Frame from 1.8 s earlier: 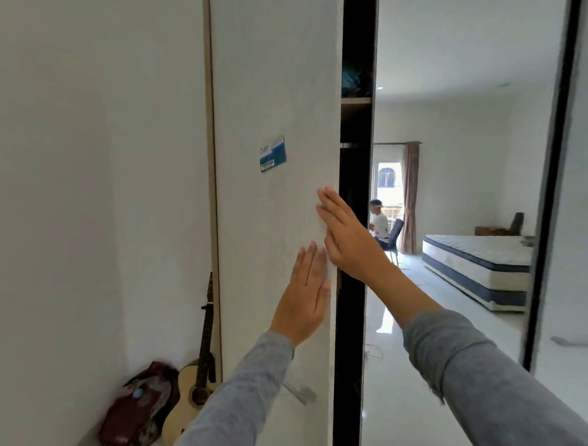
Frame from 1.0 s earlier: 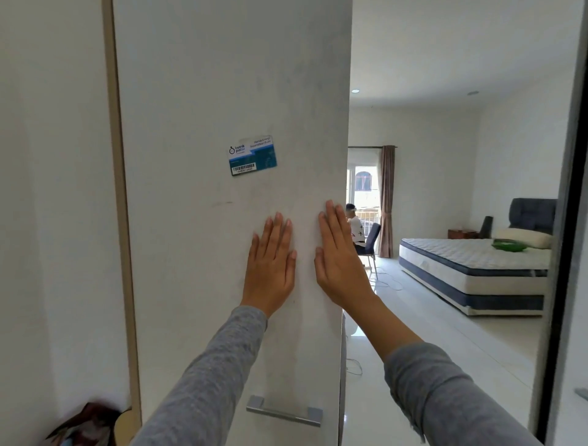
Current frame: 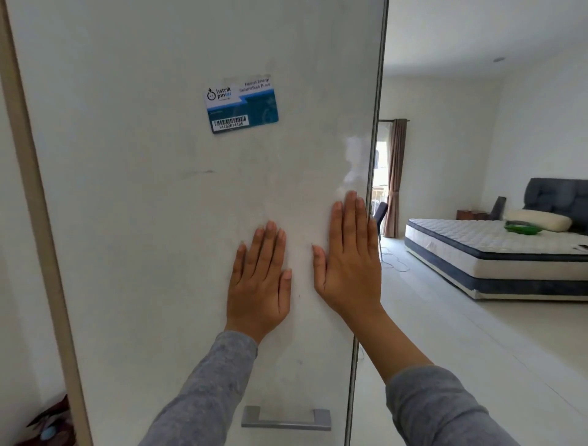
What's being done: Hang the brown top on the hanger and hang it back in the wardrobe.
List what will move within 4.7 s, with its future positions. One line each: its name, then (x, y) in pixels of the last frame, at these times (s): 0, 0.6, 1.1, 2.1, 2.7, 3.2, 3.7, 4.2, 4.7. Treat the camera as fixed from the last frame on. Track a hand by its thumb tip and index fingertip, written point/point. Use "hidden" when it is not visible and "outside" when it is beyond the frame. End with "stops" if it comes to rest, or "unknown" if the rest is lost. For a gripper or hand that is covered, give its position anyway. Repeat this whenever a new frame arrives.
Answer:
white wardrobe door with blue sticker: (216, 257) (217, 264) outside stops
left hand: (283, 266)/(276, 230) (284, 266)/(276, 228) (320, 297)/(294, 250) outside outside outside outside unknown
right hand: (319, 239)/(345, 200) (319, 242)/(340, 202) (386, 323)/(369, 278) outside outside outside unknown

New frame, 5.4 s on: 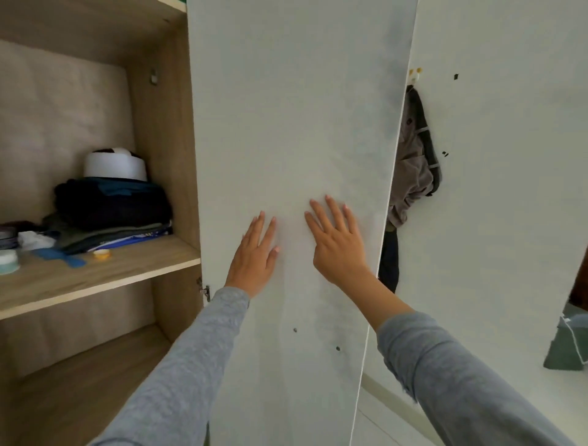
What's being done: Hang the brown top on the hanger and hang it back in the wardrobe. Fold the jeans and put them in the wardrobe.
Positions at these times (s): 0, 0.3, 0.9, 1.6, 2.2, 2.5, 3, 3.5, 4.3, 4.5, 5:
left hand: (276, 245)/(272, 216) (135, 273)/(126, 238) unknown
right hand: (320, 239)/(310, 210) (182, 265)/(174, 237) unknown

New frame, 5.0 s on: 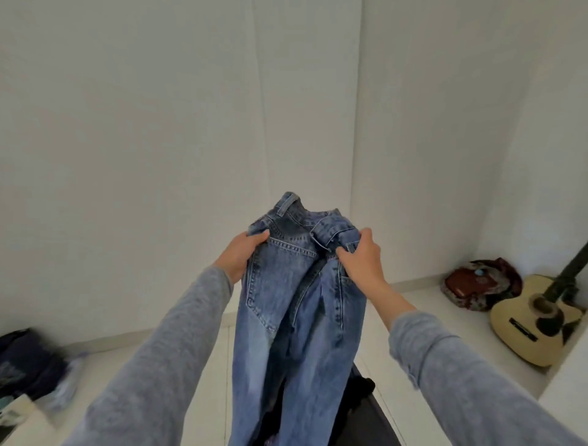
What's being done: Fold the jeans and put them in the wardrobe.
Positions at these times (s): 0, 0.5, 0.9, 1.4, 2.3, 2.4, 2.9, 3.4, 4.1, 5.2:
blue jeans: (299, 317) (300, 283) (295, 263) (291, 259) (321, 272) (320, 274) (333, 286) (340, 298) (316, 262) (310, 277)
left hand: (272, 234)/(277, 233) (263, 149)/(264, 162) (259, 114)/(265, 130) (287, 102)/(291, 108) (300, 138)/(292, 149) (320, 135)/(316, 144) (359, 118)/(355, 137) (358, 135)/(361, 141) (302, 78)/(309, 81) (264, 183)/(276, 191)
right hand: (336, 246)/(351, 238) (355, 171)/(380, 155) (405, 173)/(409, 166) (340, 214)/(365, 197) (368, 130)/(390, 140) (358, 129)/(376, 139) (359, 118)/(366, 136) (355, 131)/(359, 132) (354, 138)/(357, 145) (352, 132)/(352, 150)

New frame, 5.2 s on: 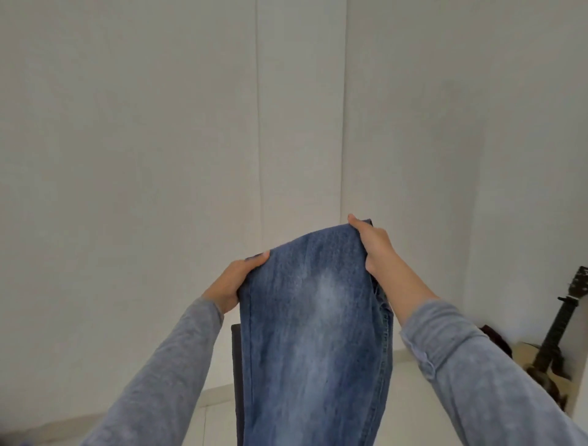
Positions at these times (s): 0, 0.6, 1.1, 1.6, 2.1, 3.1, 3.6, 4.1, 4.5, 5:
blue jeans: (312, 336) (280, 381) (311, 366) (302, 354) (307, 388) (338, 437) (337, 402) (332, 408) (325, 409) (339, 400)
left hand: (272, 252)/(280, 259) (263, 255)/(263, 263) (266, 263)/(272, 268) (266, 281)/(273, 288) (261, 298)/(268, 300) (310, 343)/(317, 341) (293, 337)/(296, 334) (290, 335)/(275, 328) (289, 356)/(292, 332) (315, 340)/(310, 339)
right hand: (343, 215)/(343, 228) (323, 281)/(324, 287) (355, 273)/(344, 282) (352, 281)/(347, 284) (358, 299)/(355, 298) (390, 355)/(389, 354) (397, 351)/(399, 346) (389, 341)/(403, 341) (378, 368)/(386, 340) (395, 363)/(400, 361)

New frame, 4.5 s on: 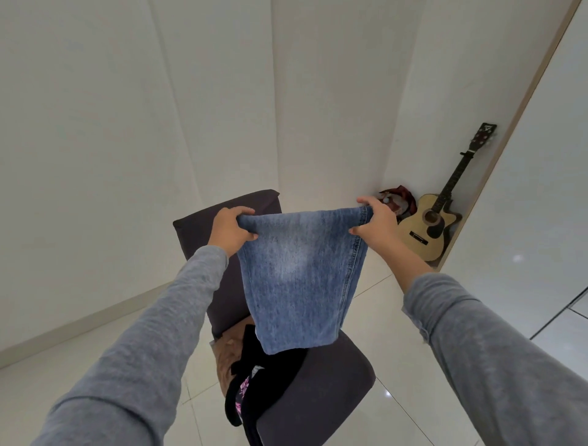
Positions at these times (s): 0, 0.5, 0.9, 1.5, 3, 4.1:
blue jeans: (301, 276) (308, 265) (327, 224) (277, 316) (310, 338) (309, 336)
left hand: (255, 238)/(254, 213) (276, 218)/(270, 218) (297, 194)/(294, 197) (223, 326)/(234, 319) (312, 314)/(317, 306) (276, 325)/(272, 332)
right hand: (350, 230)/(356, 203) (357, 224)/(363, 221) (379, 200)/(380, 200) (282, 368)/(278, 361) (333, 336)/(344, 332) (318, 382)/(309, 393)

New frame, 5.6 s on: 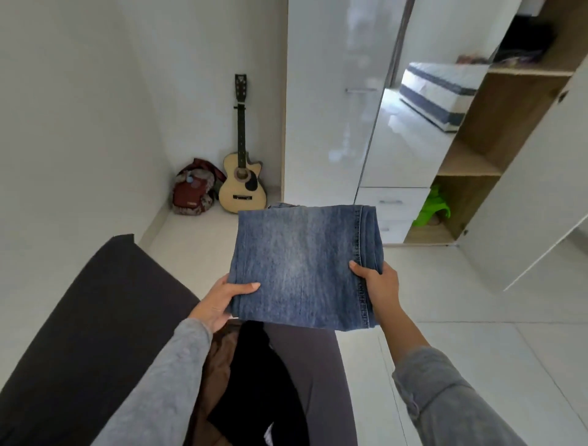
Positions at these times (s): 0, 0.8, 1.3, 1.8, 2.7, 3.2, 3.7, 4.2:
blue jeans: (306, 267) outside outside (585, 116) (513, 135) (472, 147) (457, 159) (453, 159)
left hand: (264, 289)/(261, 274) (549, 131)/(524, 130) outside (563, 100)/(553, 101) (503, 125)/(491, 131) (465, 140)/(454, 145) (453, 163)/(445, 164) (448, 160)/(439, 158)
right hand: (350, 264)/(359, 258) outside outside outside (533, 132)/(535, 131) (489, 143)/(490, 144) (468, 164)/(464, 164) (464, 162)/(460, 162)

